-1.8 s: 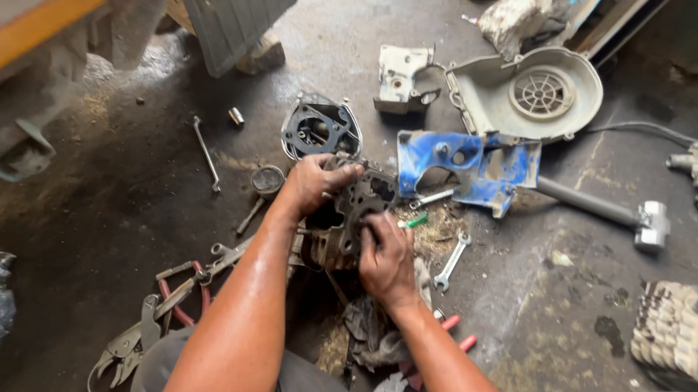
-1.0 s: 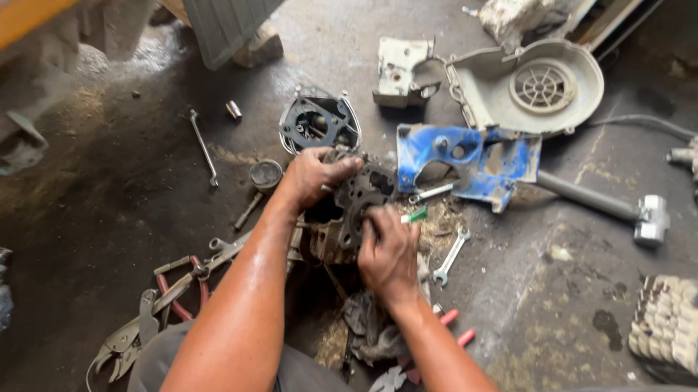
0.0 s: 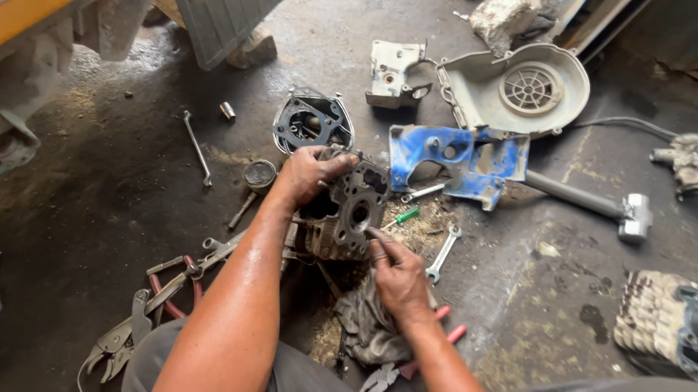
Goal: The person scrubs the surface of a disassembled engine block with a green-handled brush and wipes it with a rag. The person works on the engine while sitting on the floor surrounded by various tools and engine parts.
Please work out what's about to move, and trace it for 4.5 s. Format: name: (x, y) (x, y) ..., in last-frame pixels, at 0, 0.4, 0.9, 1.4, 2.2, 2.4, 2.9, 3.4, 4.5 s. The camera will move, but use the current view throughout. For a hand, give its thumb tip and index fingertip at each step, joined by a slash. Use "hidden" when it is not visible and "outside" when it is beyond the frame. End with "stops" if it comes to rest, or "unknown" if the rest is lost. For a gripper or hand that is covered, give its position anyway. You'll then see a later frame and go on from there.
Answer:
small flat metal scraper: (376, 237) (367, 248) (360, 243) (370, 244) (375, 234) (369, 231) (373, 228) (364, 233) (368, 232)
right hand: (366, 247)/(366, 231) (361, 249)/(367, 231) (360, 243)/(369, 229) (365, 247)/(373, 233) (372, 235)/(377, 218) (375, 239)/(372, 219) (376, 238)/(366, 223) stops

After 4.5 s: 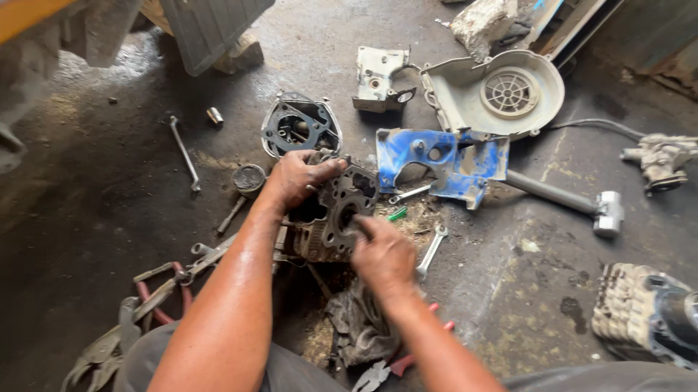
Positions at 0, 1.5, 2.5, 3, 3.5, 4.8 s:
grimy metal engine cylinder head: (334, 210) (333, 209) (332, 208) (334, 204) (341, 197) (349, 192)
small flat metal scraper: (357, 229) hidden hidden hidden hidden (381, 209)
left hand: (341, 164)/(334, 170) (344, 163)/(335, 170) (341, 163)/(335, 167) (343, 160)/(334, 166) (331, 149)/(334, 162) (350, 190)/(350, 146)
right hand: (354, 235)/(354, 221) (375, 212)/(370, 212) (374, 229)/(370, 211) (373, 224)/(381, 217) (340, 243)/(352, 220) (381, 208)/(379, 206)

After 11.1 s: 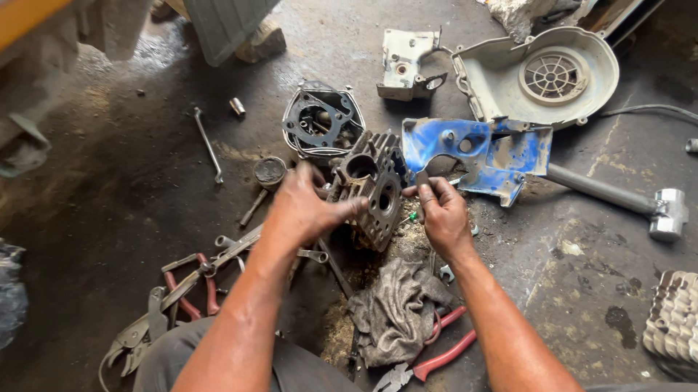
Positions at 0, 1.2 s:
grimy metal engine cylinder head: (371, 191) (352, 190)
small flat metal scraper: (419, 188) (383, 192)
left hand: (369, 212)/(310, 168) (349, 152)/(318, 133)
right hand: (417, 189)/(410, 193) (391, 190)/(390, 197)

